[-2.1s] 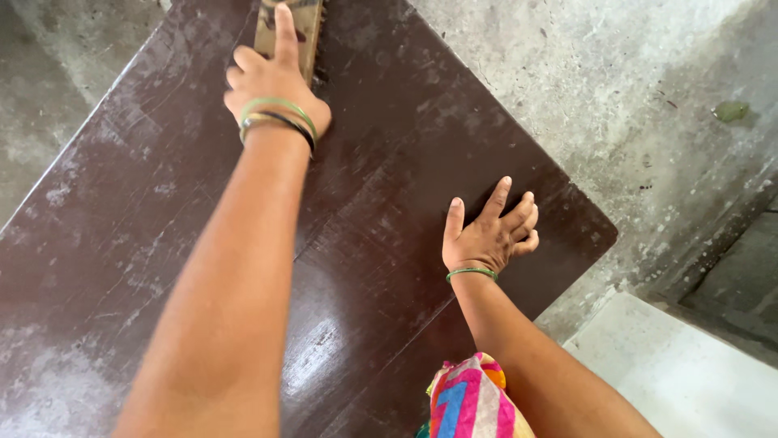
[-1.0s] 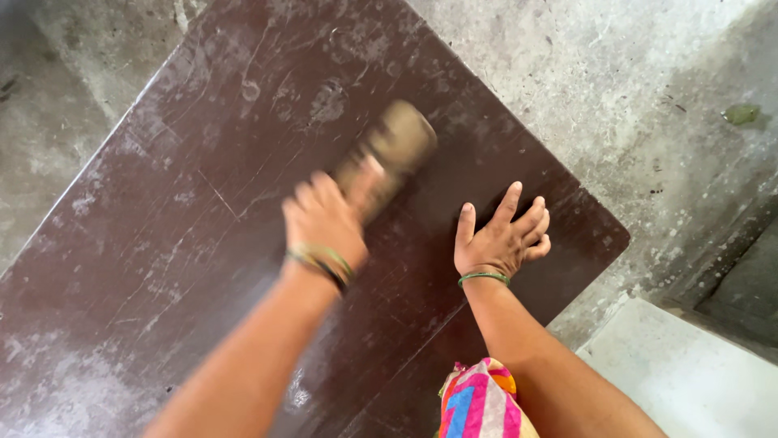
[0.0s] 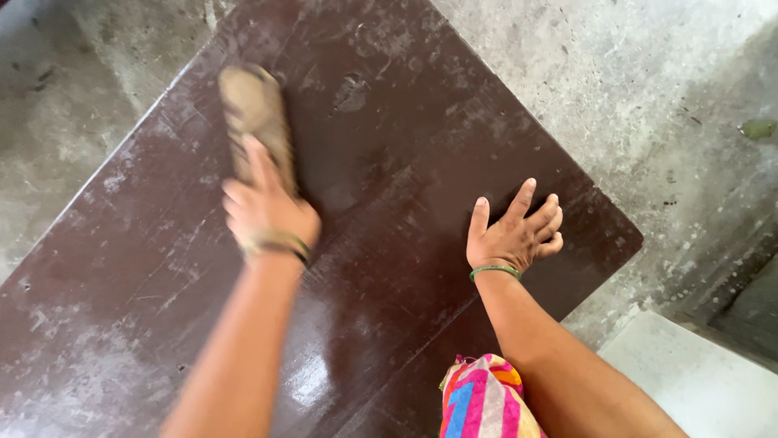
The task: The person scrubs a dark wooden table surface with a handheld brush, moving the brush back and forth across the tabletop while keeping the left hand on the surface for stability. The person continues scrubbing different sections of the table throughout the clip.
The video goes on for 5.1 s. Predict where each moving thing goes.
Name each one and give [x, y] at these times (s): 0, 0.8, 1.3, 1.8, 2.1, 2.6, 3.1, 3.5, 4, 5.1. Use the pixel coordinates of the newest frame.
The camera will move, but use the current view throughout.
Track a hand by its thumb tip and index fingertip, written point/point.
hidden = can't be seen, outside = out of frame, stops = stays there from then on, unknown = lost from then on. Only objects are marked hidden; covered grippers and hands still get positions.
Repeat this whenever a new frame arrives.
wooden scrub brush: [259, 136] [341, 206] [260, 123] [378, 269] [371, 274] [371, 266] [370, 261] [345, 255] [423, 374] [427, 236]
left hand: [295, 206]/[243, 137] [342, 273]/[326, 206] [287, 198]/[243, 120] [340, 309]/[374, 258] [336, 334]/[296, 264] [343, 361]/[253, 303] [344, 363]/[253, 302] [334, 349]/[275, 323] [285, 324]/[270, 302] [278, 342]/[253, 318]
right hand: [480, 202]/[531, 182] [483, 196]/[534, 177] [485, 196]/[536, 177] [483, 193]/[535, 175] [479, 191]/[534, 172] [438, 245]/[473, 182] [427, 288]/[413, 244] [376, 274]/[384, 241] [447, 395]/[442, 380] [432, 266]/[443, 236]

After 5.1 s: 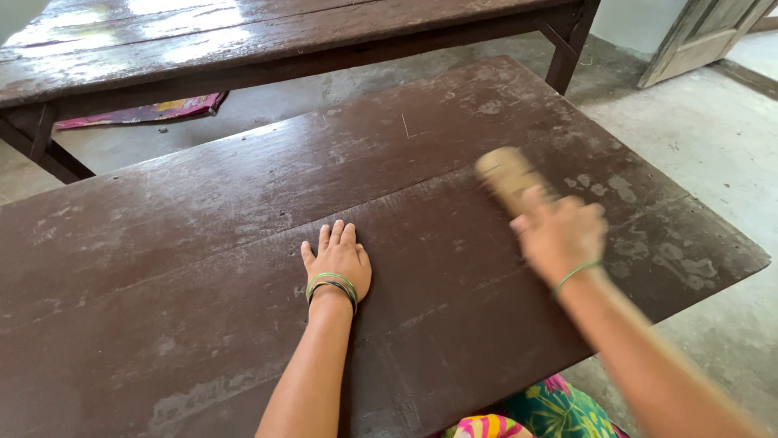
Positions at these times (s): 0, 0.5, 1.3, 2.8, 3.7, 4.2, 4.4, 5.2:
wooden scrub brush: [523, 192] [656, 177] [571, 167] [460, 161] [405, 221] [538, 137] [487, 266] [531, 299]
left hand: [356, 246]/[347, 223] [359, 244]/[344, 220] [359, 245]/[349, 223] [358, 246]/[343, 223] [356, 246]/[340, 222] [353, 244]/[341, 223] [353, 245]/[342, 225] [376, 273]/[335, 247]
right hand: [522, 224]/[537, 199] [631, 197]/[653, 197] [566, 192]/[583, 179] [466, 192]/[478, 175] [440, 249]/[422, 217] [550, 156]/[559, 132] [527, 304]/[509, 267] [570, 357]/[562, 316]

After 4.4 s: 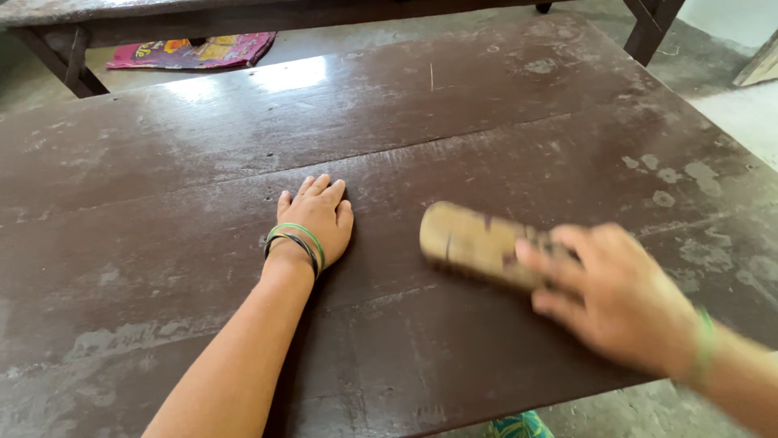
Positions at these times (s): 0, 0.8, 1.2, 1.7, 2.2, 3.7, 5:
wooden scrub brush: [501, 251] [553, 303] [588, 220] [737, 173] [498, 266] [595, 192] [528, 221]
left hand: [346, 205]/[339, 182] [363, 239]/[323, 204] [348, 240]/[323, 208] [342, 237]/[328, 208] [252, 292]/[226, 255] [218, 294]/[214, 259] [214, 294]/[213, 261]
right hand: [545, 307]/[529, 255] [594, 387]/[591, 331] [590, 273]/[614, 237] [701, 196]/[733, 171] [536, 335]/[532, 286] [583, 217]/[608, 184] [543, 274]/[553, 245]

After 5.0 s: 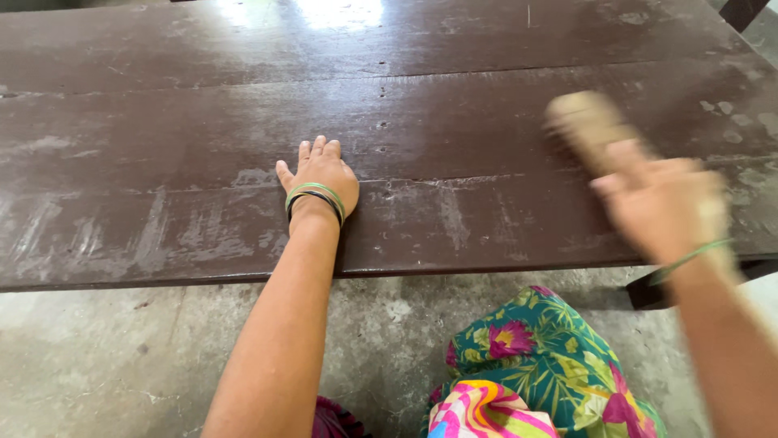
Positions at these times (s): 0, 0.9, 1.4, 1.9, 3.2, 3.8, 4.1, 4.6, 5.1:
wooden scrub brush: [604, 145] outside [632, 146] [384, 187] [457, 160] [503, 157] [375, 77] [497, 134] [435, 102]
left hand: [336, 164]/[332, 141] [335, 162]/[331, 140] [338, 162]/[332, 139] [393, 224]/[383, 150] [460, 205]/[450, 151] [497, 204]/[500, 147] [391, 99]/[363, 60] [495, 172]/[491, 121] [440, 137]/[429, 89]
right hand: [609, 191]/[622, 168] [725, 150]/[762, 131] [622, 185]/[647, 157] [413, 221]/[402, 181] [532, 145]/[534, 154] [565, 136]/[575, 125] [556, 143]/[565, 133] [574, 136]/[572, 129] [570, 137]/[562, 129]

